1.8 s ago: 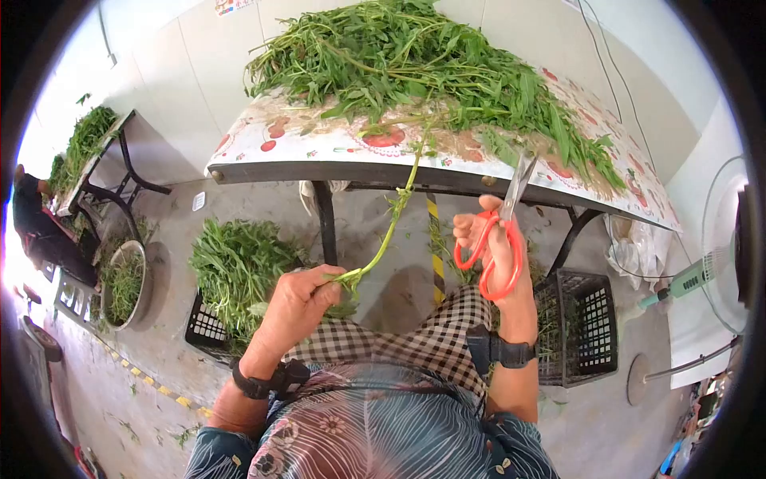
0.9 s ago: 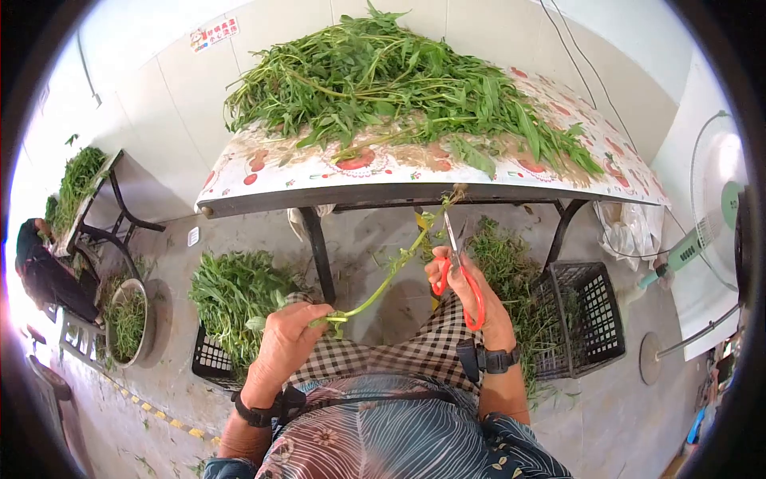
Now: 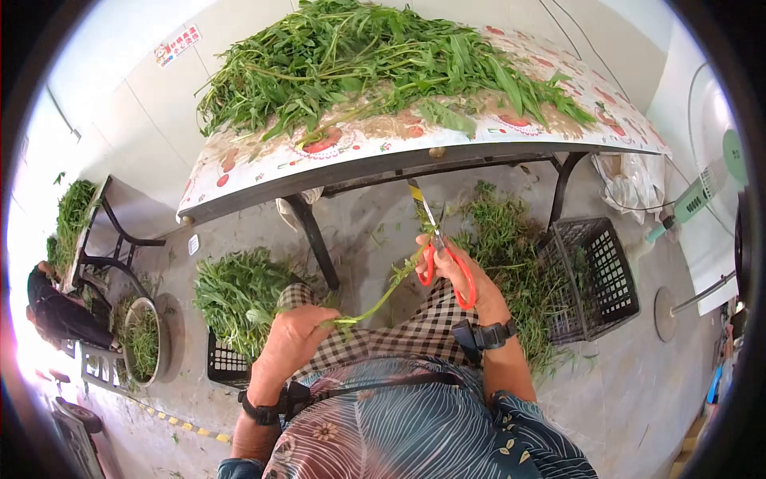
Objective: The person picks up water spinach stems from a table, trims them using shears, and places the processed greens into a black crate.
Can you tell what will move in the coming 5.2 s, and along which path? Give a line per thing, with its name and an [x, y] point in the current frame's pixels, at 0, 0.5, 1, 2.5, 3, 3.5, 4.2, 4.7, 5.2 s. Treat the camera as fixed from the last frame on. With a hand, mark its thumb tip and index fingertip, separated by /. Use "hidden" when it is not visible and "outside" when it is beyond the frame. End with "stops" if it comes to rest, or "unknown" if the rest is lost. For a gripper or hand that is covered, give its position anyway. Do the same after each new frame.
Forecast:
red-handled shears: [440, 248] [446, 242] [443, 245] [392, 224] [376, 208] [385, 199] [448, 204] [418, 202] [379, 268]
bunch of water spinach stems: [361, 316] [362, 318] [355, 286] [324, 218] [330, 228] [307, 216] [337, 158] [355, 249] [300, 238]
left hand: [329, 329]/[332, 315] [331, 329]/[335, 317] [329, 303]/[336, 293] [319, 221]/[332, 224] [331, 233]/[343, 235] [320, 220]/[328, 222] [350, 159]/[340, 146] [371, 252]/[373, 246] [293, 208]/[315, 199]
right hand: [440, 249]/[420, 244] [450, 236]/[428, 247] [444, 237]/[426, 240] [396, 235]/[381, 223] [375, 204]/[362, 206] [387, 199]/[373, 201] [464, 217]/[429, 200] [389, 214]/[395, 199] [357, 286]/[356, 267]

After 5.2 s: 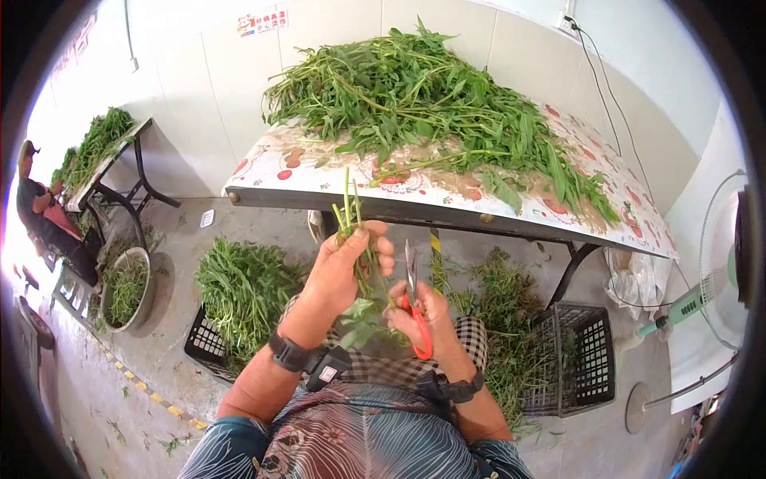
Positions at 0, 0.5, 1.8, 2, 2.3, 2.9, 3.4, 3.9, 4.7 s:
red-handled shears: [414, 304] [486, 261] [407, 153] [413, 143] [496, 12] [663, 27] hidden hidden [580, 152]
bunch of water spinach stems: [358, 257] [388, 281] [314, 255] [309, 255] [313, 253] [331, 255] [356, 267] [376, 274] [350, 253]
long water spinach stem: hidden [464, 162] [390, 161] [387, 154] [492, 70] [581, 99] [651, 171] [675, 255] [479, 171]
left hand: [362, 229]/[381, 227] [401, 291]/[409, 298] [330, 246]/[338, 254] [322, 244]/[330, 253] [329, 244]/[337, 252] [346, 248]/[352, 255] [372, 256]/[380, 264] [393, 262]/[399, 269] [374, 248]/[389, 250]
right hand: [390, 314]/[395, 298] [456, 267]/[466, 243] [418, 157]/[407, 142] [421, 143]/[412, 131] [498, 17]/outside unknown

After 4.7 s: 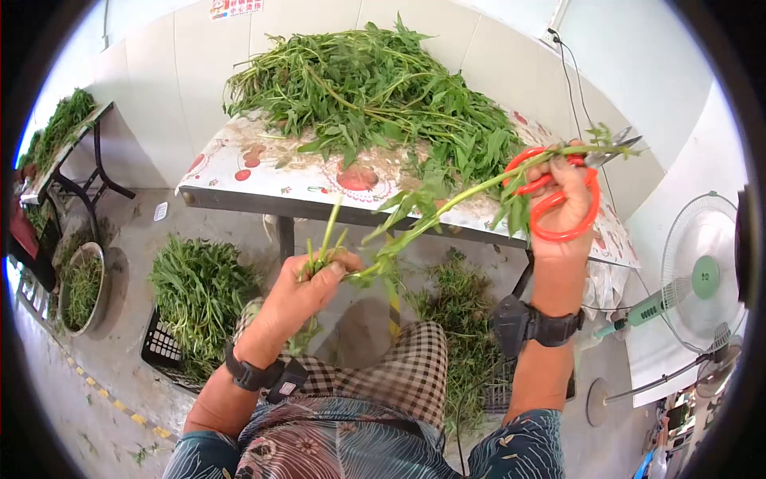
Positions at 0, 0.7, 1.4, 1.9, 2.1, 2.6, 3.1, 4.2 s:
red-handled shears: [567, 177] [514, 192] [486, 261] [487, 265] [491, 268] [493, 275] [521, 275] [413, 249]
bunch of water spinach stems: [315, 268] [317, 281] [283, 295] [292, 345] [300, 353] [308, 364] [287, 340] [330, 283]
long water spinach stem: [467, 194] [433, 193] [399, 192] [405, 272] [411, 285] [418, 302] [398, 270] [402, 206]
left hand: [341, 264]/[356, 265] [338, 290]/[340, 292] [296, 306]/[301, 306] [312, 358]/[316, 358] [314, 364]/[318, 364] [322, 380]/[323, 376] [309, 352]/[317, 352] [357, 282]/[364, 283]
right hand: [558, 161]/[567, 141] [520, 176]/[510, 163] [486, 269]/[473, 241] [492, 263]/[478, 244] [498, 264]/[481, 245] [495, 262]/[484, 255] [519, 267]/[512, 256] [387, 250]/[403, 226]

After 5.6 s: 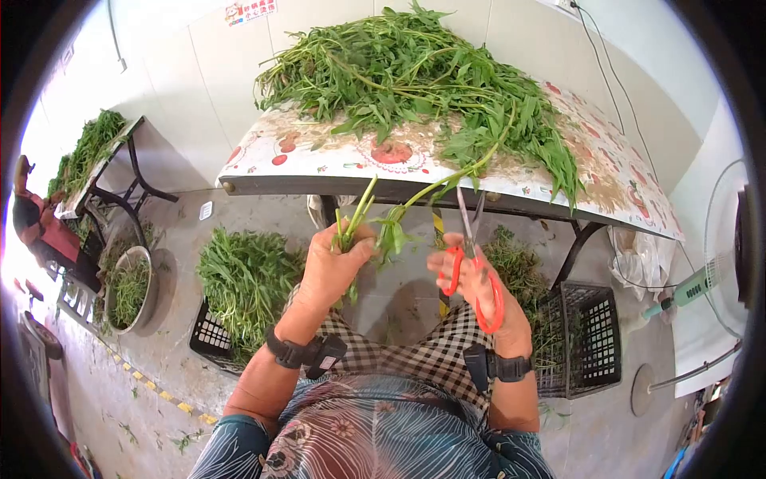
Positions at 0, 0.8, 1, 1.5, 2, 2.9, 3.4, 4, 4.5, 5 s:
red-handled shears: [472, 259] [446, 276] [449, 265] [445, 258] [446, 261] [466, 237] [516, 203] [479, 152] [507, 190] [456, 257]
bunch of water spinach stems: [345, 244] [323, 257] [336, 264] [366, 269] [389, 249] [407, 241] [398, 234] [368, 244] [352, 242] [354, 225]
long water spinach stem: [449, 180] [441, 196] [451, 200] [464, 202] [467, 192] [467, 166] [479, 152] [463, 143] [461, 164] [409, 246]
left hand: [371, 244]/[371, 238] [356, 259]/[354, 256] [362, 272]/[364, 267] [383, 274]/[387, 265] [413, 255]/[414, 252] [424, 234]/[428, 243] [407, 207]/[417, 213] [371, 213]/[384, 226] [363, 207]/[372, 205] [367, 197]/[379, 192]
right hand: [483, 263]/[451, 242] [449, 287]/[429, 271] [449, 269]/[427, 258] [444, 259]/[425, 251] [449, 262]/[427, 250] [459, 237]/[447, 234] [497, 200]/[502, 193] [477, 157]/[491, 143] [493, 192]/[500, 171] [437, 270]/[441, 248]

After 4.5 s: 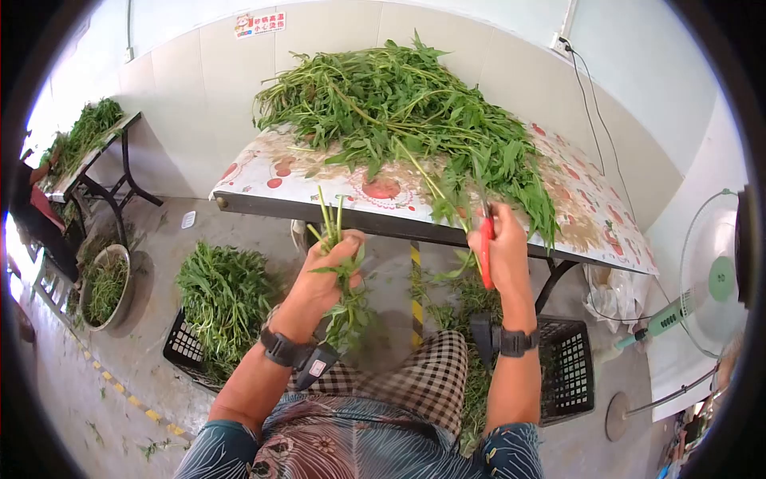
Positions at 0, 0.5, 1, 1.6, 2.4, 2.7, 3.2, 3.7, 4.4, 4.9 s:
red-handled shears: [486, 230] [435, 289] [467, 272] [453, 280] [441, 288] [440, 288] [427, 299] [416, 328] [422, 295] [428, 292]
bunch of water spinach stems: [340, 269] [343, 254] [377, 304] [384, 321] [385, 322] [385, 330] [385, 334] [372, 345] [380, 325] [314, 292]
long water spinach stem: [445, 204] [392, 277] hidden hidden hidden hidden hidden hidden hidden hidden
left hand: [353, 238]/[361, 237] [357, 229]/[368, 225] [401, 304]/[400, 313] [404, 313]/[411, 320] [403, 315]/[410, 325] [403, 333]/[408, 342] [405, 324]/[411, 326] [402, 338]/[405, 354] [385, 334]/[379, 321] [310, 276]/[313, 274]
right hand: [473, 232]/[481, 213] [417, 301]/[421, 281] [447, 275]/[455, 255] [435, 291]/[439, 260] [422, 298]/[427, 272] [418, 302]/[422, 275] [411, 308]/[412, 281] [395, 331]/[392, 301] [401, 305]/[404, 283] [410, 293]/[414, 281]

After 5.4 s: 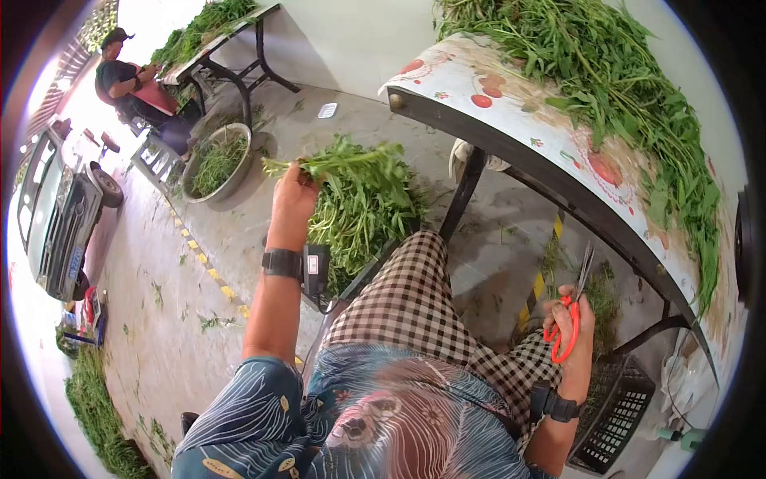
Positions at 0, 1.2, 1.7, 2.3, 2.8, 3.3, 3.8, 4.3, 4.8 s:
red-handled shears: [572, 307] [544, 285] [547, 288] [543, 296] [551, 302] [706, 240] [619, 61] [626, 60] hidden
bunch of water spinach stems: [335, 168] [348, 213] [346, 204] hidden hidden hidden hidden hidden hidden
left hand: [292, 161]/[301, 161] [328, 229]/[324, 227] [317, 216]/[319, 221] [354, 201]/[348, 199] [328, 196]/[333, 198] [471, 94]/[485, 99] [565, 125]/[569, 120] stops
right hand: [560, 302]/[562, 292] [531, 281]/[535, 275] [534, 284]/[539, 279] [534, 290]/[537, 283] [547, 303]/[533, 285] [687, 237]/[694, 219] [618, 68]/[616, 54] [632, 66]/[629, 56] unknown

